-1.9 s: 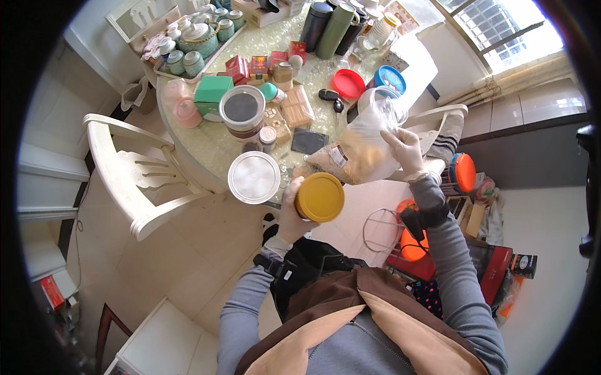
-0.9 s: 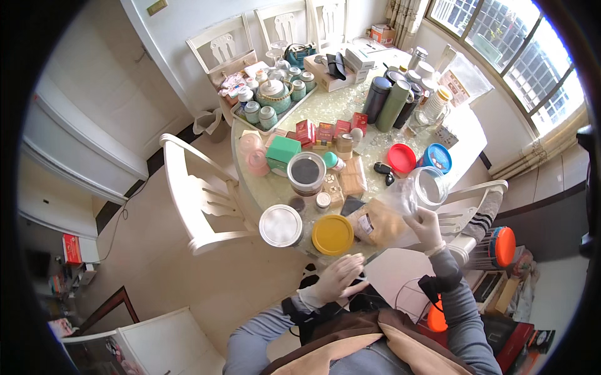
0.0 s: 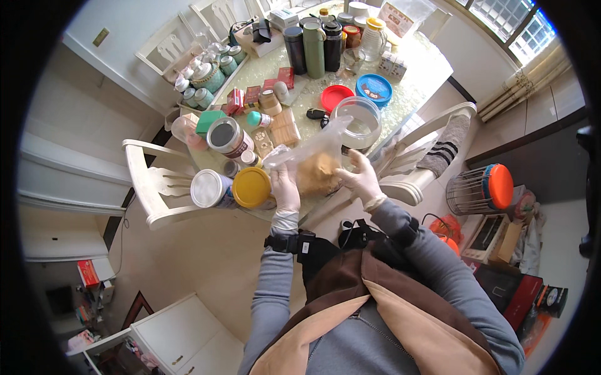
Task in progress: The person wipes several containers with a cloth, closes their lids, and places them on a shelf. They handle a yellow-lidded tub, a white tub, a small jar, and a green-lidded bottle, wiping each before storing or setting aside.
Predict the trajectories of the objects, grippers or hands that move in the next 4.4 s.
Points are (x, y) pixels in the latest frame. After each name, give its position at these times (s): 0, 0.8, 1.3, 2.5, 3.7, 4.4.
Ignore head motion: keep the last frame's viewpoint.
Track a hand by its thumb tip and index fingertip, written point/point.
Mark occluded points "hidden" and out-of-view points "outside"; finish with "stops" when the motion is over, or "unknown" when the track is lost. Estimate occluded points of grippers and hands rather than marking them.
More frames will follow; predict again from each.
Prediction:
clear plastic bag of tan food: (314, 165) (319, 176) (319, 175) (317, 172) (319, 175) (313, 173)
left hand: (281, 162)/(281, 155) (314, 175)/(313, 162) (313, 173)/(315, 166) (311, 169)/(309, 155) (294, 173)/(297, 167) (289, 171)/(306, 167)
right hand: (335, 171)/(352, 147) (343, 161)/(335, 158) (334, 161)/(330, 166) (330, 158)/(326, 152) (345, 153)/(344, 153) (324, 165)/(327, 149)

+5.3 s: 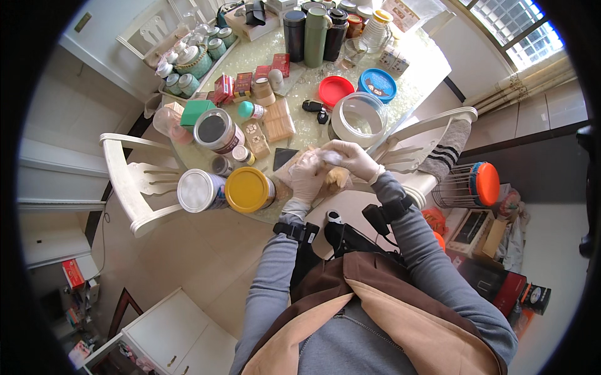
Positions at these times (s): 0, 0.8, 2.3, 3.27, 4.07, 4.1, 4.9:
left hand: (327, 169)/(325, 157) (333, 174)/(329, 156) (335, 162)/(334, 158) (334, 167)/(329, 173) (336, 179)/(335, 165) (335, 176)/(334, 163) (337, 183)/(338, 164)
right hand: (327, 162)/(320, 151) (333, 150)/(332, 147) (351, 149)/(349, 158) (332, 194)/(328, 146) (328, 166)/(323, 155) (331, 160)/(327, 154) (335, 179)/(333, 173)

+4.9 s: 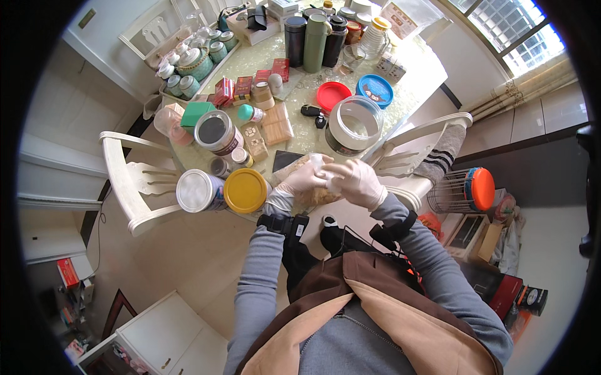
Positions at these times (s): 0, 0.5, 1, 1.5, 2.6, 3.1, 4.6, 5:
left hand: (334, 186)/(335, 167) (338, 178)/(332, 174) (329, 175)/(330, 165) (322, 177)/(317, 162) (316, 169)/(309, 160) (320, 166)/(317, 160) (322, 169)/(317, 167) (325, 169)/(325, 165)
right hand: (333, 182)/(330, 175) (331, 161)/(336, 159) (337, 175)/(339, 173) (328, 176)/(320, 154) (323, 173)/(322, 169) (328, 169)/(323, 167) (330, 171)/(322, 168) (330, 169)/(327, 167)

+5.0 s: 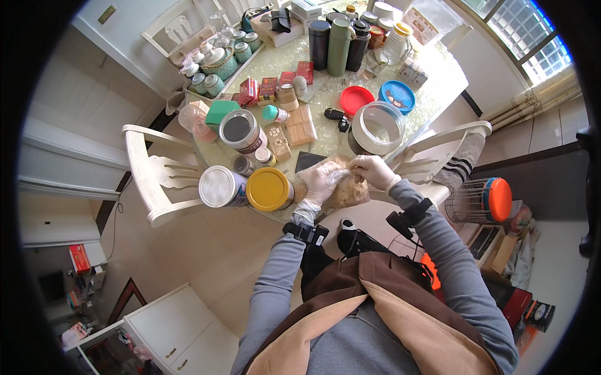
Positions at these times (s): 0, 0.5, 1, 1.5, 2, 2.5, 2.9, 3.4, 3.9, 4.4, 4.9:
clear plastic bag of tan food: (338, 184) (338, 184) (338, 183) (340, 182) (338, 181) (336, 181) (335, 181) (341, 183) (416, 124) (462, 95) (412, 91)
left hand: (346, 172)/(346, 168) (348, 175)/(346, 171) (347, 179)/(345, 173) (346, 184)/(336, 165) (341, 164)/(344, 190) (333, 188)/(328, 206) (331, 191)/(327, 206) (346, 187)/(340, 182) (227, 203)/(191, 161) (171, 257)/(164, 243) (191, 310)/(188, 299)
right hand: (351, 172)/(349, 170) (354, 166)/(346, 160) (350, 167)/(347, 164) (356, 159)/(354, 156) (354, 164)/(356, 160) (365, 166)/(363, 166) (362, 168)/(360, 164) (346, 181)/(348, 183) (510, 78)/(497, 70) (480, 56)/(480, 64) (419, 80)/(419, 80)

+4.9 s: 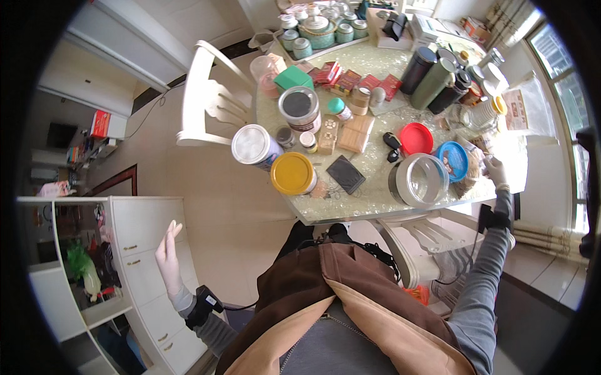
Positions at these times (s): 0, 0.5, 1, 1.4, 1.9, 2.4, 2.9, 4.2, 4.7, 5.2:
yellow-lidded tub: (293, 174) (293, 174) (293, 174) (293, 174) (293, 174) (293, 174) (293, 174) (293, 174) (298, 176) (330, 189)
clear plastic bag of tan food: (472, 164) (468, 150) stops
white-lidded tub with blue label: (256, 147) (256, 147) (256, 147) (257, 147) (263, 150) (241, 138) (236, 138) (237, 134) (240, 140) (241, 135)
left hand: (168, 232)/(172, 221) (202, 199)/(199, 185) (234, 176)/(229, 138) (261, 176)/(258, 132) (272, 177)/(268, 140) (236, 148)/(242, 134) (225, 147)/(234, 140) (245, 149)/(239, 132) (249, 158)/(241, 136) (247, 149)/(243, 131)
right hand: (485, 158)/(484, 158) (479, 164)/(480, 141) (383, 221)/(391, 198) (383, 252)/(395, 233) (385, 239)/(395, 217) (381, 232)/(391, 213) (381, 222)/(387, 205) (305, 197)/(308, 147) (301, 194)/(296, 151) (334, 207)/(361, 165)

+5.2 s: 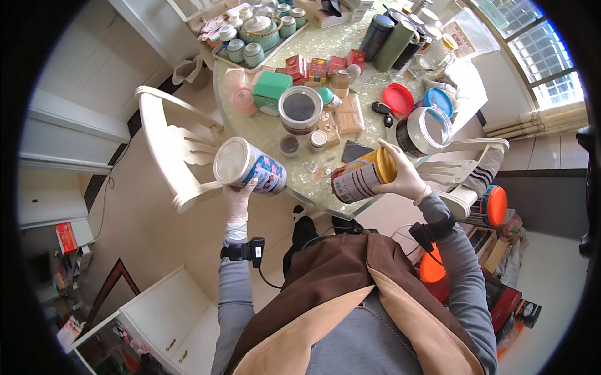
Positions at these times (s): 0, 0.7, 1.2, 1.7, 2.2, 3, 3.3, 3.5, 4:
yellow-lidded tub: (363, 175) (353, 185) (352, 183) (354, 182) (360, 181) (349, 186) (353, 184) (353, 185) (341, 187)
white-lidded tub with blue label: (251, 167) (251, 173) (253, 173) (254, 173) (250, 176) (254, 179) (262, 184) (286, 179) (291, 177)
left hand: (256, 179)/(236, 164) (261, 186)/(235, 168) (262, 187)/(237, 170) (265, 188)/(239, 168) (259, 190)/(234, 170) (264, 196)/(240, 174) (272, 200)/(245, 176) (299, 197)/(275, 176) (310, 194)/(290, 182)
right hand: (376, 189)/(381, 141) (365, 201)/(344, 163) (363, 197)/(346, 159) (362, 197)/(347, 160) (375, 193)/(376, 145) (355, 206)/(337, 168) (359, 210)/(364, 155) (359, 215)/(370, 155) (351, 214)/(351, 162)

